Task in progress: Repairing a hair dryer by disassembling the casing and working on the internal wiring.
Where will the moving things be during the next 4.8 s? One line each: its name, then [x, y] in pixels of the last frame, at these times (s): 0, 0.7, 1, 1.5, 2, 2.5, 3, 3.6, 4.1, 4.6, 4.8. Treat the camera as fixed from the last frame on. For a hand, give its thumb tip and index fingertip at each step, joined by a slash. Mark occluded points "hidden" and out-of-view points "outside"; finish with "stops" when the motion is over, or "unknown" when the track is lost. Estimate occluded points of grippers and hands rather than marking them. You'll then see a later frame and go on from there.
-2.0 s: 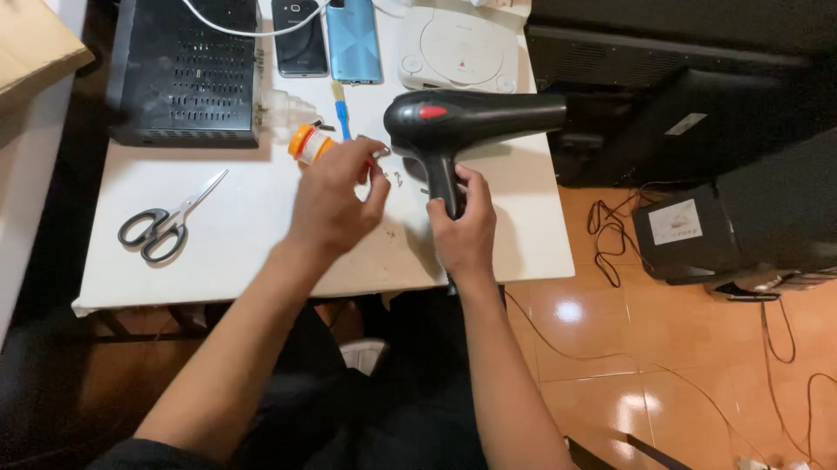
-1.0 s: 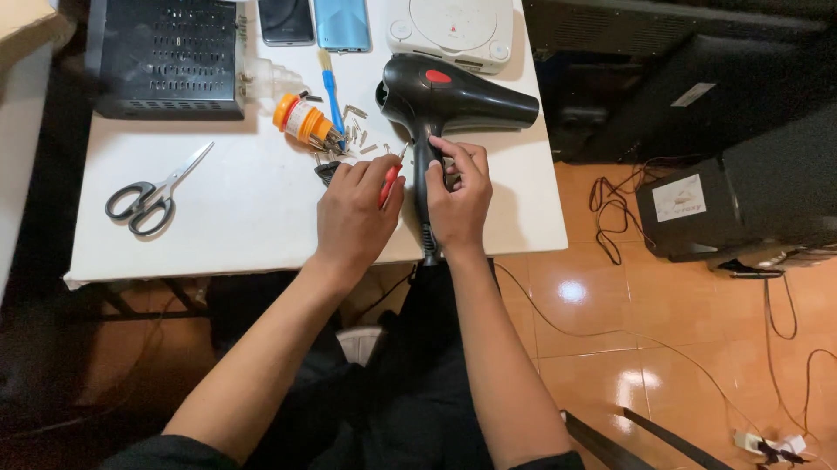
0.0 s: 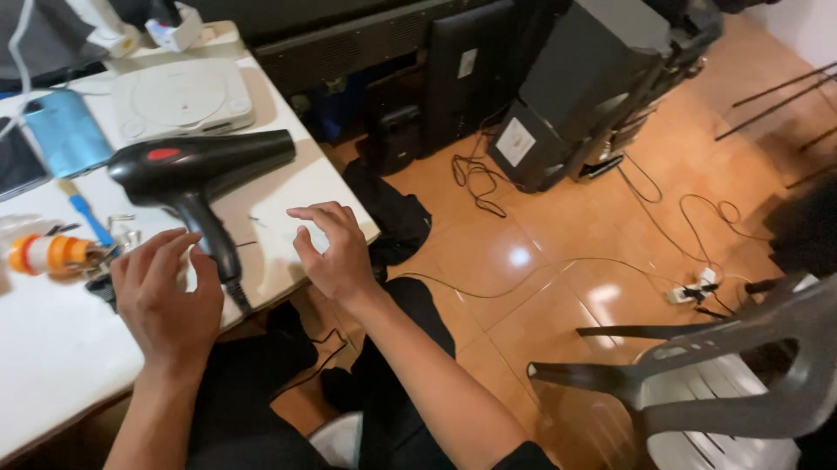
black rear grille cover: hidden [407, 243] [405, 221] [393, 230] [394, 232] [391, 246] [399, 242] [381, 225] [331, 228] [210, 234] [156, 254]
left hand: [190, 248]/[198, 236] [407, 249]/[413, 234] [405, 233]/[397, 214] [389, 246]/[380, 238] [385, 252]/[377, 241] [386, 273]/[380, 267] [389, 255]/[387, 262] [374, 235]/[372, 216] [324, 243]/[323, 213] [197, 246]/[190, 229] [138, 269]/[119, 237]
right hand: [302, 232]/[290, 213] [420, 229]/[415, 214] [423, 218]/[421, 196] [409, 199]/[407, 179] [403, 213]/[400, 196] [402, 219]/[396, 206] [402, 220]/[399, 212] [384, 222]/[378, 209] [327, 221]/[321, 211] [214, 250]/[200, 205] [192, 259]/[166, 219]

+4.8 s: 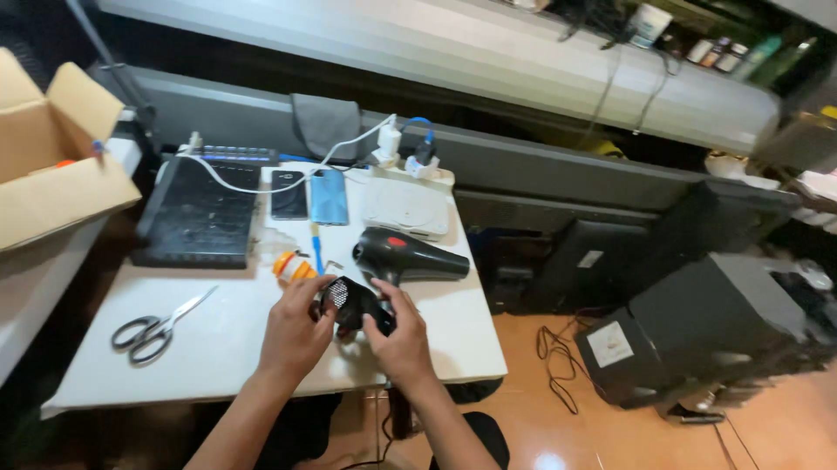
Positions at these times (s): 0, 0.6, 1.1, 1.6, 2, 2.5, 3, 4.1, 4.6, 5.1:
black rear grille cover: [348, 300] [356, 290] [357, 283] [353, 292] [354, 298] [353, 314] [352, 327] [356, 281] [369, 272] [375, 259]
left hand: [328, 304]/[333, 276] [346, 311]/[334, 273] [348, 309]/[342, 270] [336, 317]/[336, 285] [333, 319]/[334, 289] unknown
right hand: [370, 317]/[373, 281] [382, 294]/[388, 284] [384, 300]/[385, 282] [382, 312]/[378, 292] [373, 316]/[375, 295] unknown

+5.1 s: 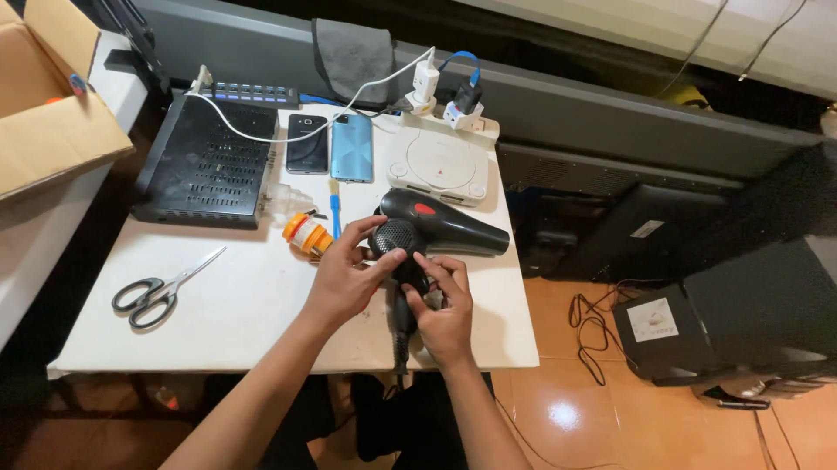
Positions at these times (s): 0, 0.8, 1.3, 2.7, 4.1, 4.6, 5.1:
black rear grille cover: [395, 242] [364, 201] [361, 198] [383, 195] [382, 199] [382, 198] [391, 200]
left hand: [400, 254]/[386, 217] [360, 188]/[363, 166] [372, 187]/[364, 171] [401, 200]/[388, 167] [386, 217]/[396, 167] [385, 208]/[411, 170] [378, 179]/[402, 190]
right hand: [405, 286]/[421, 252] [400, 277]/[418, 249] [418, 274]/[436, 251] [404, 272]/[443, 242] [403, 281]/[446, 260] [403, 275]/[441, 253] [394, 268]/[433, 246]

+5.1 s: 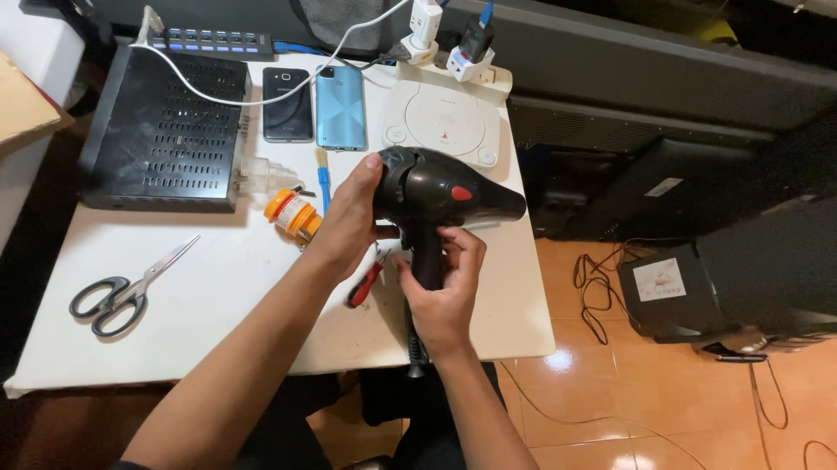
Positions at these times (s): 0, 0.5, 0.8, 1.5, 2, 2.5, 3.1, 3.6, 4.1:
black rear grille cover: [391, 179] [393, 178] [403, 173] [384, 190] [381, 189] [371, 194] [382, 193] [385, 203] [375, 205]
left hand: [374, 156]/[404, 164] [376, 149]/[408, 172] [392, 160]/[412, 142] [364, 173]/[424, 174] [363, 154]/[428, 156] [365, 166]/[398, 158] [369, 167]/[415, 151] [381, 180]/[411, 154] [401, 227]/[398, 160]
right hand: [397, 259]/[443, 233] [399, 253]/[438, 235] [418, 246]/[439, 237] [411, 258]/[474, 216] [407, 259]/[464, 209] [402, 264]/[447, 212] [414, 262]/[463, 212] stops

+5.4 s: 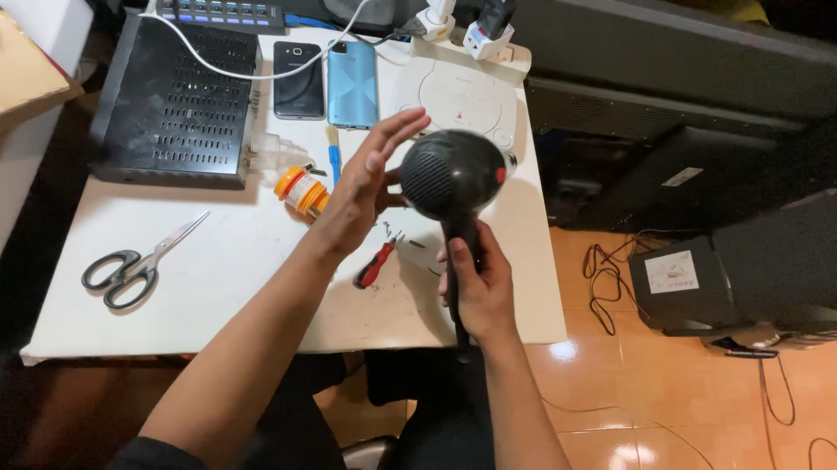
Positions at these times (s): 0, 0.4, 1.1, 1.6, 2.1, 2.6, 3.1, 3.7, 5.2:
black hair dryer: [458, 196] [492, 194] [508, 185] [472, 186] [488, 185] [473, 193] [478, 195] [479, 194] [471, 193]
black rear grille cover: [430, 176] [471, 174] [497, 158] [470, 164] [492, 163] [458, 171] [461, 173] [463, 170] [448, 171]
orange bit holder: [302, 191] [302, 191] [302, 191] [302, 191] [302, 191] [302, 191] [302, 191] [254, 184] [260, 210]
small metal screw: hidden [402, 206] hidden hidden [442, 208] hidden hidden [377, 187] [377, 187]
left hand: [371, 155]/[418, 110] [385, 156]/[399, 148] [402, 200]/[402, 201] [392, 217]/[398, 216] [438, 214]/[439, 196] [403, 217]/[415, 203] [401, 213]/[418, 184] [333, 215]/[339, 191] [264, 240]/[280, 202]
right hand: [457, 239]/[450, 222] [486, 242]/[475, 229] [499, 234]/[487, 226] [471, 238]/[452, 221] [488, 236]/[464, 229] [465, 240]/[455, 238] [468, 244]/[460, 245] [468, 243]/[459, 241] [459, 242]/[454, 243]

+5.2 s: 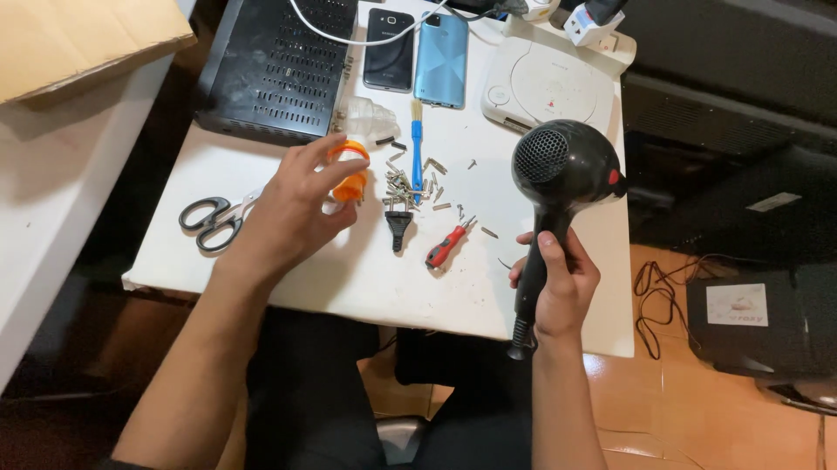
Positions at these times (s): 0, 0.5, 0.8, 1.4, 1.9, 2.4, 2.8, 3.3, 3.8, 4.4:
black hair dryer: [565, 183] [564, 183] [569, 184] [567, 182] [572, 181] [608, 195] [630, 201] [620, 193] [623, 194] [639, 202]
black rear grille cover: [543, 157] [542, 155] [548, 156] [542, 156] [550, 155] [616, 172] [654, 181] [642, 175] [644, 176] [668, 181]
orange bit holder: [349, 172] [338, 186] [324, 175] [314, 166] stops
pile of metal screwdriver bits: [400, 187] [400, 187] [400, 187] [404, 185] [386, 175] stops
small metal screw: [460, 209] [460, 209] [460, 209] [460, 209] [460, 209] [484, 214] [507, 220] [543, 228] [533, 248] hidden
left hand: [347, 203]/[369, 168] [331, 168]/[331, 173] [311, 152]/[303, 144] [387, 205]/[401, 194] [400, 198]/[406, 177] [456, 209]/[458, 202] [465, 204]/[470, 196] [539, 242]/[531, 219] [529, 254]/[534, 241] [513, 259]/[518, 255]
right hand: [544, 233]/[535, 233] [543, 233]/[536, 231] [548, 234]/[540, 229] [544, 234]/[537, 232] [550, 232]/[539, 234] [581, 245]/[559, 253] [603, 242]/[569, 238] [604, 243]/[558, 241] [606, 242]/[565, 241] [616, 249]/[576, 229]

